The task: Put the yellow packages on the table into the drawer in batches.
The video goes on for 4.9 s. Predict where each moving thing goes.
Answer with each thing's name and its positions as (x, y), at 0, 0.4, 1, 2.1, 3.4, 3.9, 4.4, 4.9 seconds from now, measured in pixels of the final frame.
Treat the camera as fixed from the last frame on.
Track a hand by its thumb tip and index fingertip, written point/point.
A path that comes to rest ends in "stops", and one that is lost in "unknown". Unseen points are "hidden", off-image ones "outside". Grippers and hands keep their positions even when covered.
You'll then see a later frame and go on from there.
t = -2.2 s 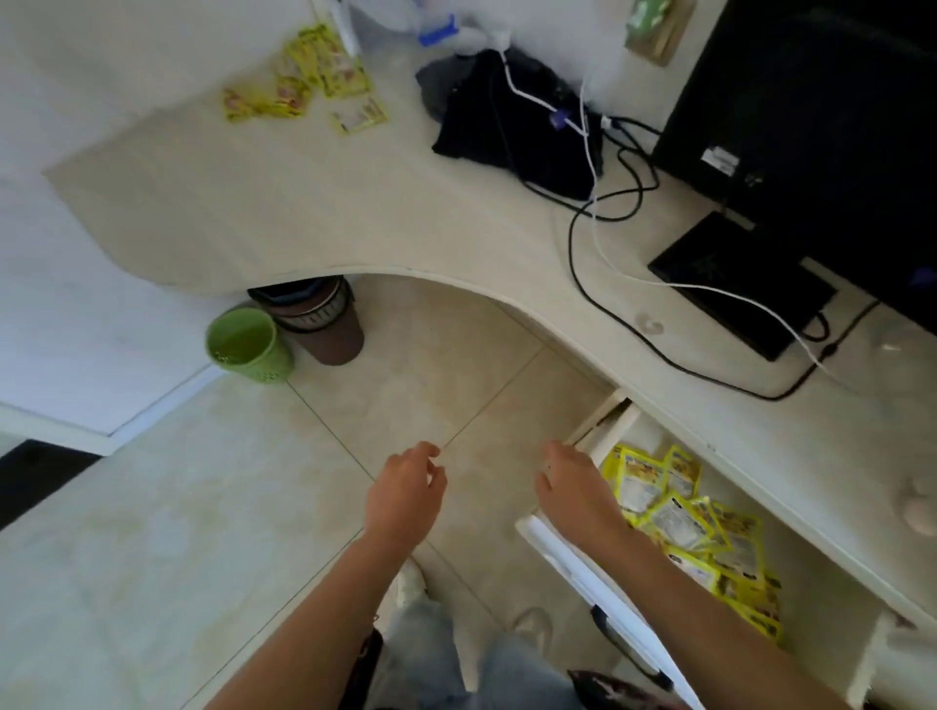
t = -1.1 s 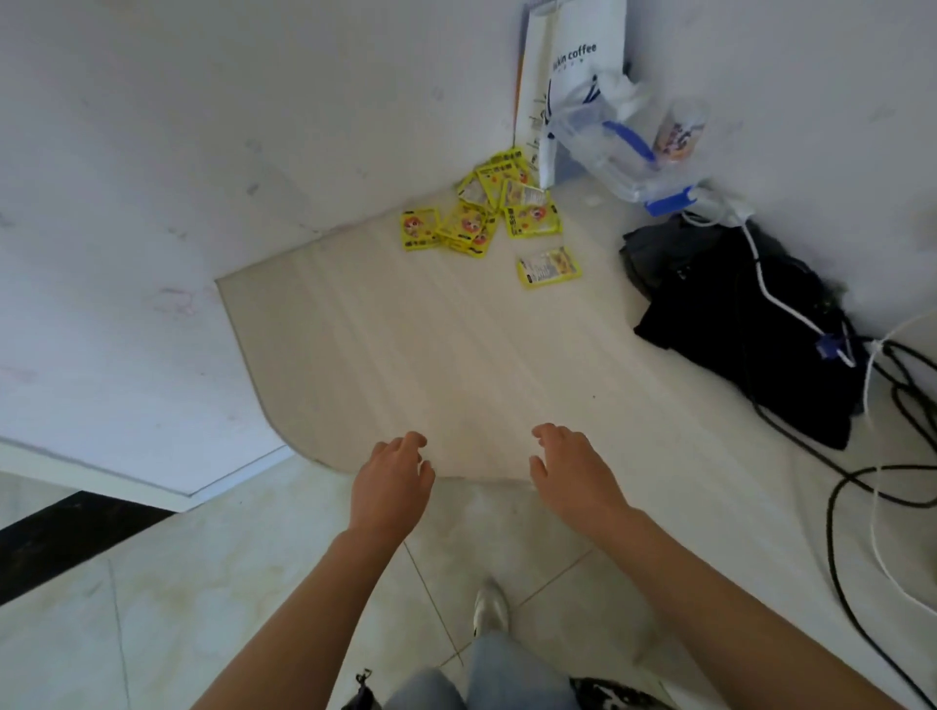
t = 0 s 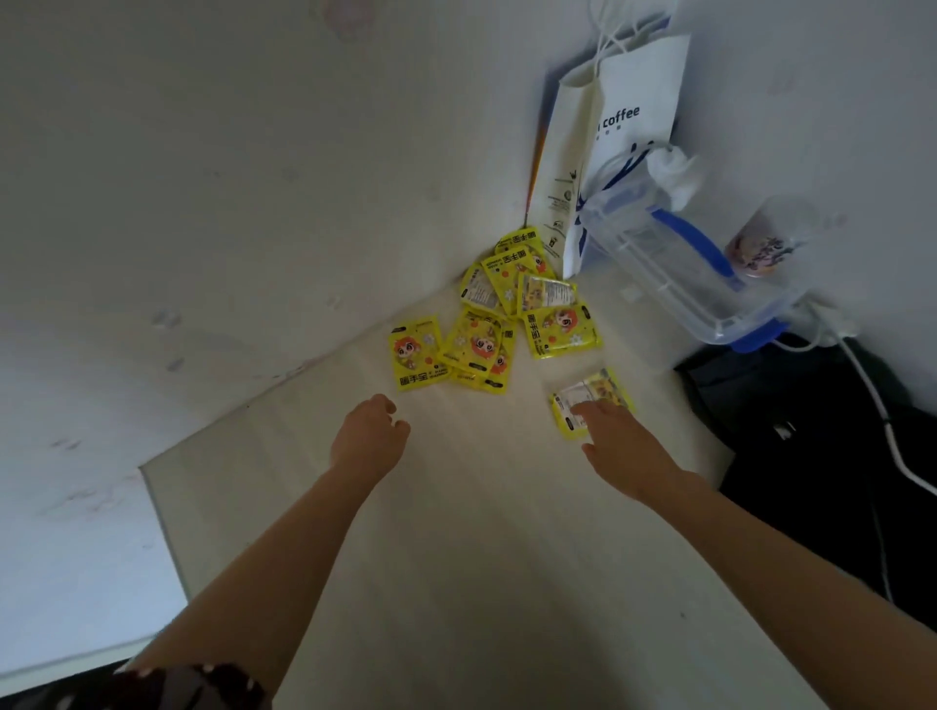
bunch of yellow packages: (427, 353) (421, 350) (421, 368) (472, 343) (484, 356) (485, 366) (467, 376) (465, 437)
bunch of yellow packages: (589, 403) (578, 405) (583, 411) (558, 338) (546, 310) (539, 327) (551, 348) (587, 437)
left hand: (398, 419)/(390, 408) (410, 355)/(381, 351) (432, 373)/(384, 359) (481, 336)/(456, 332) (493, 351)/(474, 349) (490, 363)/(466, 350) (473, 378)/(447, 360) (473, 447)/(456, 426)
right hand: (589, 443)/(577, 410) (587, 400)/(568, 367) (589, 400)/(577, 381) (568, 334)/(559, 312) (552, 302)/(553, 302) (540, 322)/(522, 295) (554, 342)/(543, 324) (591, 432)/(594, 426)

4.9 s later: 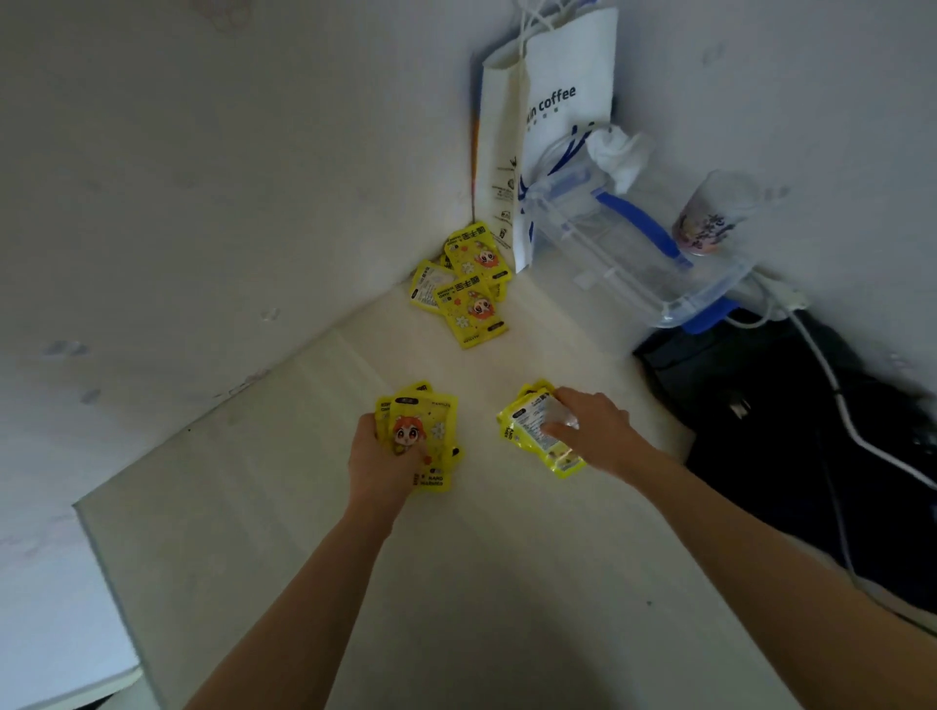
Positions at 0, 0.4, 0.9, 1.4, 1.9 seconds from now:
bunch of yellow packages: (417, 439) (436, 588) outside outside outside
bunch of yellow packages: (543, 427) (580, 625) outside outside outside
left hand: (424, 449)/(405, 429) (441, 602)/(422, 574) outside outside outside
right hand: (545, 423)/(548, 416) (586, 610)/(583, 595) outside outside outside

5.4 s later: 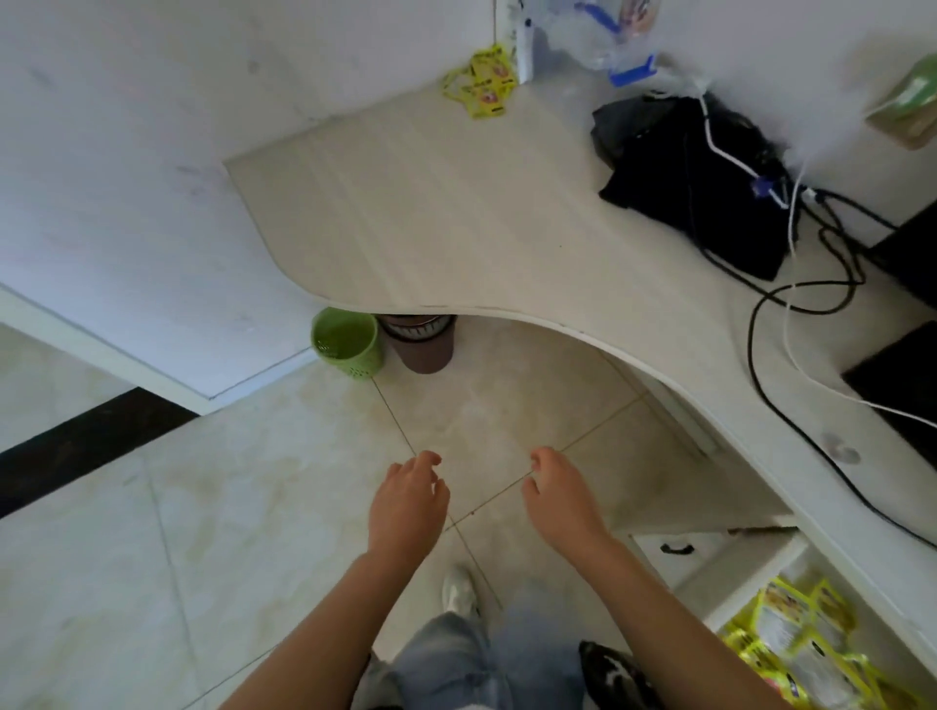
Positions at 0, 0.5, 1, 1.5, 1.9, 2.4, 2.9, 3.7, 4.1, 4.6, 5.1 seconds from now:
bunch of yellow packages: (460, 86) (460, 86) (460, 86) (460, 86) (460, 86) (465, 82) (462, 114) (477, 96) (468, 104) (459, 91) (450, 108)
bunch of yellow packages: (486, 97) (486, 97) (486, 97) (486, 97) (486, 97) (482, 98) (497, 117) (497, 80) (496, 85) (485, 85) (490, 89)
left hand: (440, 470)/(438, 450) (412, 317)/(404, 305) (413, 210)/(412, 207) (414, 126)/(418, 123) (440, 85)/(441, 82) (458, 83)/(469, 66) (448, 102)/(457, 86) (464, 98)/(472, 74) (459, 107)/(462, 89) (458, 94)/(447, 75) (452, 109)/(438, 88)
right hand: (531, 472)/(531, 451) (493, 301)/(491, 292) (488, 193)/(487, 188) (493, 114)/(496, 113) (497, 72)/(507, 73) (477, 90)/(506, 82) (497, 115)/(512, 104) (504, 71)/(504, 73) (504, 76)/(511, 78) (487, 69)/(495, 83) (494, 72)/(499, 84)

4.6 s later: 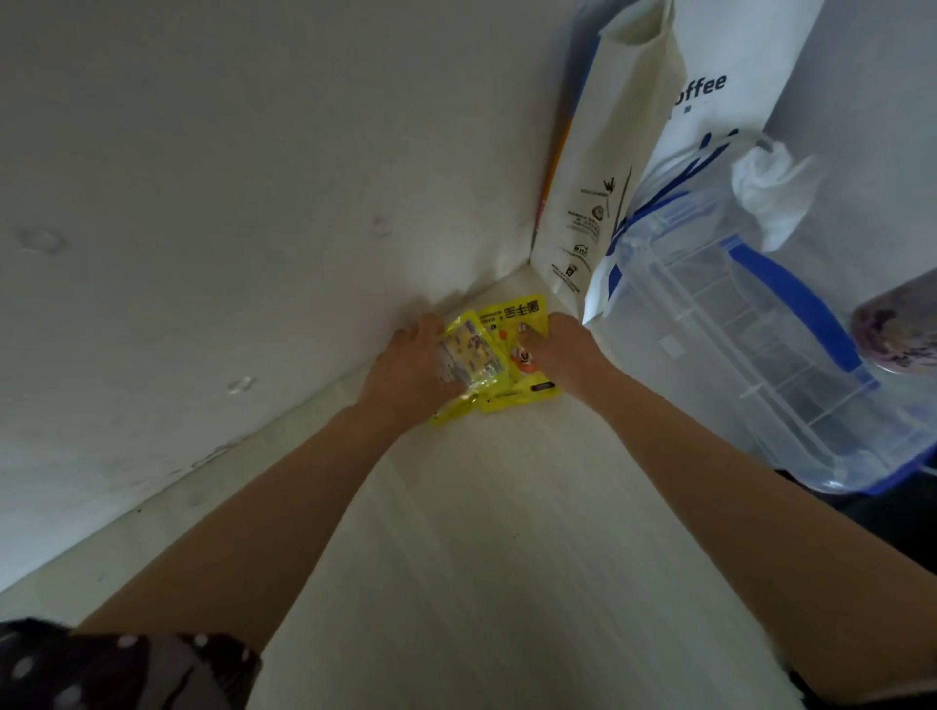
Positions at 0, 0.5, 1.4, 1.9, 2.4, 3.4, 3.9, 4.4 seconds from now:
bunch of yellow packages: (467, 360) (452, 386) (435, 689) outside outside outside outside outside
bunch of yellow packages: (518, 351) (526, 356) (608, 700) outside outside hidden outside outside
left hand: (467, 388)/(442, 336) (457, 411)/(427, 355) outside/(443, 672) outside outside unknown
right hand: (521, 327)/(535, 343) (535, 330)/(542, 341) (638, 684)/(627, 672) outside outside unknown

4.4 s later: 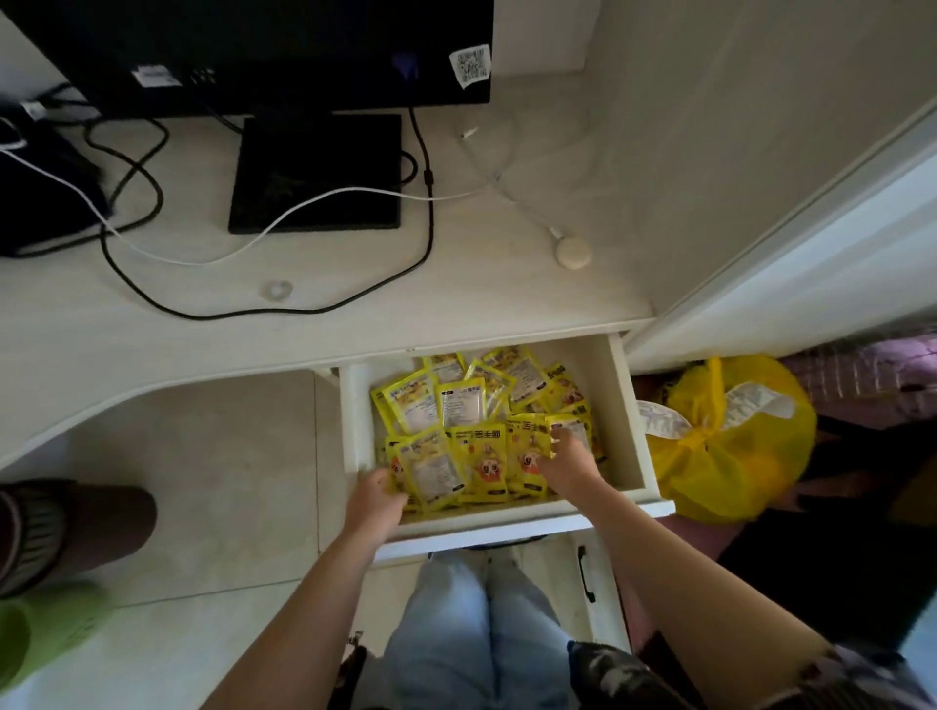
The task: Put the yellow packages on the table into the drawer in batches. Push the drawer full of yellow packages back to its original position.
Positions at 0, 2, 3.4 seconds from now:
bunch of yellow packages: (426, 470) (402, 393) hidden
bunch of yellow packages: (527, 457) (515, 379) hidden
white drawer with black handle: (493, 447) (488, 400) (480, 361)
left hand: (402, 500)/(392, 477) (417, 445)/(415, 445) (420, 379)/(397, 366)
right hand: (540, 462)/(554, 429) (591, 416)/(590, 415) (570, 353)/(565, 346)

